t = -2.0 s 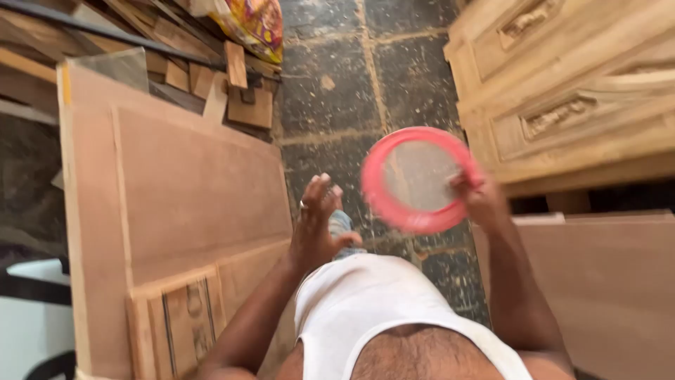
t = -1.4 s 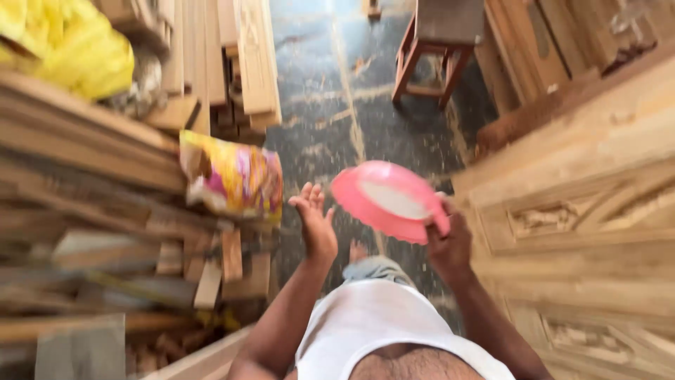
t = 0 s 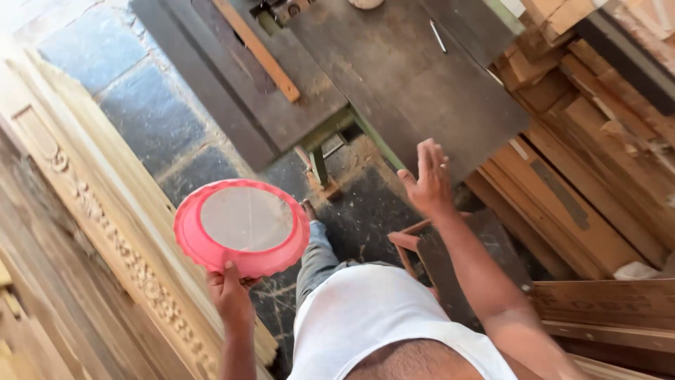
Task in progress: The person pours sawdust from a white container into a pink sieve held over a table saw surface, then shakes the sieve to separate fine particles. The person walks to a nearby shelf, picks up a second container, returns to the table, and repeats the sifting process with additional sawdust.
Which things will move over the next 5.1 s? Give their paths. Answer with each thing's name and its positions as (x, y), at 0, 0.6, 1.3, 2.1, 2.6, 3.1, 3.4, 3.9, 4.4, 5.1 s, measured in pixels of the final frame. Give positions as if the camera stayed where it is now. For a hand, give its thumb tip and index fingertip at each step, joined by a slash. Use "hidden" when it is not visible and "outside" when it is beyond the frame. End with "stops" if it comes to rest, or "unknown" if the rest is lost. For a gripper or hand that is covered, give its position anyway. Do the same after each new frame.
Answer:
pink round sieve: (243, 226) (188, 111) (260, 70) (308, 38) (314, 45) (317, 43) (328, 44) (336, 42) (338, 32) (340, 29)
white sawdust container: (365, 3) (365, 3) outside (354, 10) (346, 13) (351, 16) (358, 16) (360, 8) outside outside
left hand: (230, 260)/(231, 254) (177, 137)/(175, 130) (230, 88)/(229, 89) (280, 51)/(277, 43) (294, 56)/(292, 49) (296, 56)/(293, 49) (306, 55)/(304, 50) (311, 52)/(310, 47) (311, 41)/(312, 38) (310, 39)/(312, 36)
right hand: (399, 170)/(423, 140) (281, 70)/(294, 33) outside (340, 22)/outside (323, 24)/(336, 21) (332, 25)/(343, 26) (338, 29)/(348, 29) (344, 20)/(345, 11) (352, 18)/(360, 17) (353, 17)/(357, 17)

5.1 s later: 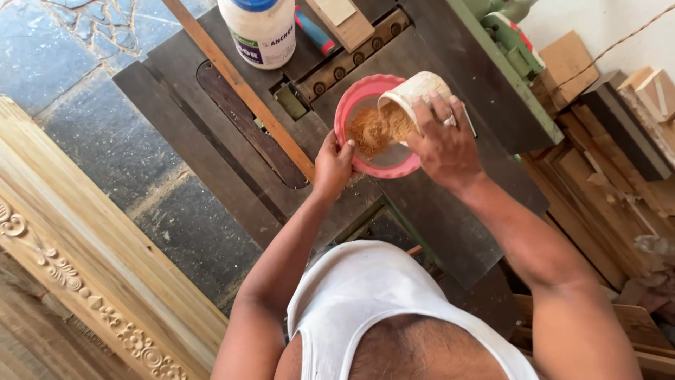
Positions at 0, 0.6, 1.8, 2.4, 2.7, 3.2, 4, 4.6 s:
pink round sieve: (382, 128) (378, 129) (335, 132) (434, 223) (456, 252) (489, 243) (478, 236) (487, 231)
white sawdust container: (416, 106) (412, 105) (409, 84) (401, 98) stops
left hand: (351, 139)/(348, 128) (350, 143)/(347, 135) (301, 153)/(300, 142) (396, 212)/(400, 203) (426, 233)/(429, 225) (400, 232)/(394, 221) (404, 232)/(398, 222) (396, 227)/(390, 216)
right hand: (412, 141)/(417, 141) (402, 143)/(409, 143) (393, 109)/(416, 100) (468, 265)/(454, 248) (485, 285)/(472, 265) (500, 279)/(497, 267) (491, 270)/(487, 257) (490, 267)/(486, 255)

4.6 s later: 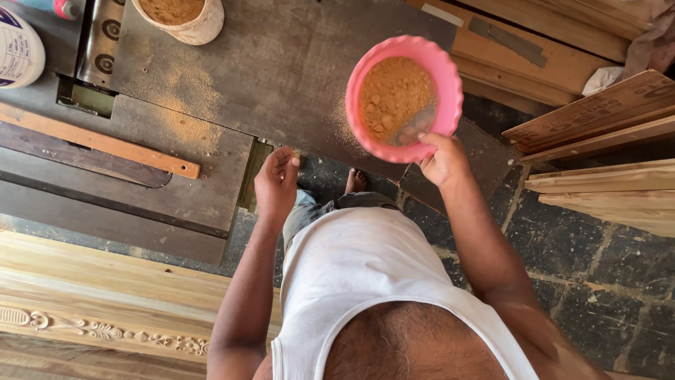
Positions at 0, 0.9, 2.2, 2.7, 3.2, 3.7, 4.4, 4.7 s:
pink round sieve: (404, 99) (396, 102) (386, 105) (392, 104) (402, 99) (401, 102) (400, 102) (391, 109)
right hand: (423, 137)/(418, 125) (417, 138)/(412, 127) (410, 142)/(406, 129) stops

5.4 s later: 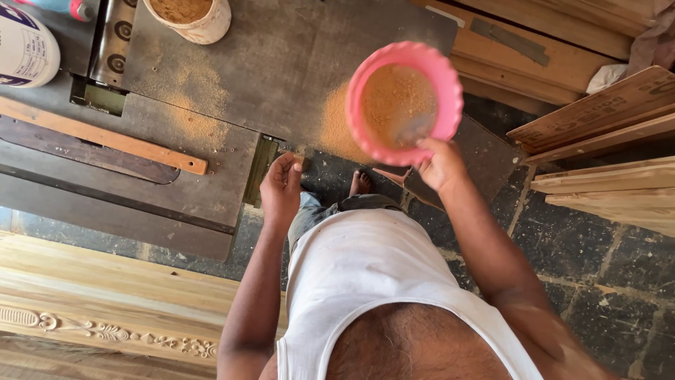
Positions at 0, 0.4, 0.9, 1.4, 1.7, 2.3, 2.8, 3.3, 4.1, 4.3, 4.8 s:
pink round sieve: (404, 103) (400, 105) (399, 107) (408, 103) (415, 102) (399, 115) (406, 108) (421, 106) (409, 111) (411, 110) (363, 124)
left hand: (297, 164)/(290, 155) (296, 164)/(288, 155) (297, 166)/(290, 157) (296, 165)/(289, 155) (295, 167)/(288, 157) (298, 168)/(293, 159) (296, 173)/(290, 163) (298, 174)/(291, 166) (301, 179)/(295, 169) (305, 185)/(297, 175) (309, 236)/(302, 229)
right hand: (421, 141)/(413, 131) (421, 144)/(418, 131) (418, 144)/(415, 133) (423, 143)/(422, 130) (426, 145)/(421, 134) (424, 148)/(424, 136) (428, 145)/(425, 132) (434, 144)/(433, 133) (432, 147)/(429, 134) (433, 148)/(428, 133) (399, 157)/(396, 140)

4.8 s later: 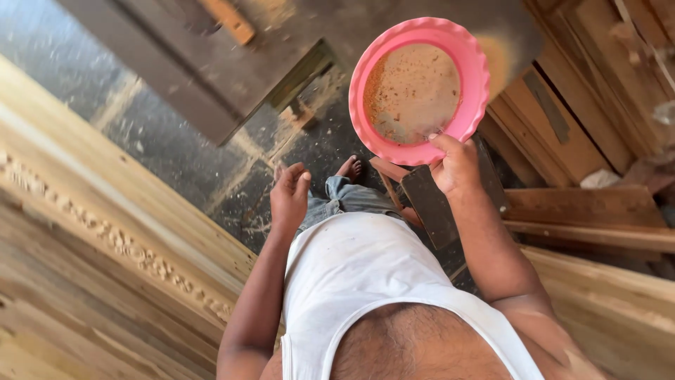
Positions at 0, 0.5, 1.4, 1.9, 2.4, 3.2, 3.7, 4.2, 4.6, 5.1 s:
pink round sieve: (419, 91) (315, 158) (340, 191) (348, 112) (379, 157) (335, 197) (275, 244) (292, 205) (297, 123) (287, 6)
left hand: (307, 174)/(302, 166) (245, 253)/(240, 242) (225, 326)/(224, 320) (255, 304)/(252, 304) (247, 281)/(241, 279) (235, 235)/(248, 229) (195, 225)/(226, 198) (205, 215)/(229, 194) (213, 175)/(235, 159) (227, 155)/(241, 142)
right hand: (435, 138)/(439, 122) (351, 184)/(351, 167) (353, 184)/(355, 184) (360, 99)/(364, 100) (394, 157)/(401, 148) (356, 213)/(364, 194) (305, 239)/(304, 218) (326, 205)/(328, 185) (344, 126)/(339, 111) (336, 20)/(329, 20)

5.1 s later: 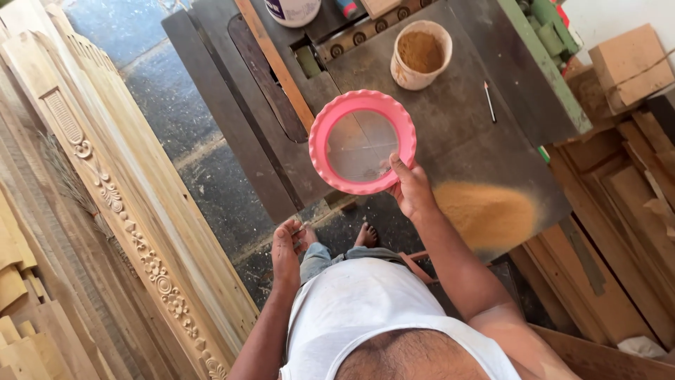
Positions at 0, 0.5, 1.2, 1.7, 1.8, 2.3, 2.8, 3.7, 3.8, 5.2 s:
pink round sieve: (362, 141) (357, 123) (361, 104) (361, 104) (361, 104) (361, 104) hidden hidden hidden hidden
left hand: (280, 231)/(293, 221) (263, 193)/(274, 185) (310, 150)/(323, 154) (370, 244)/(378, 241) (385, 276)/(393, 275) (448, 377)/(453, 371) outside outside outside outside
right hand: (396, 156)/(390, 153) (391, 139)/(388, 138) (385, 214)/(405, 207) (403, 310)/(421, 296) (414, 342)/(431, 330) outside outside outside outside outside

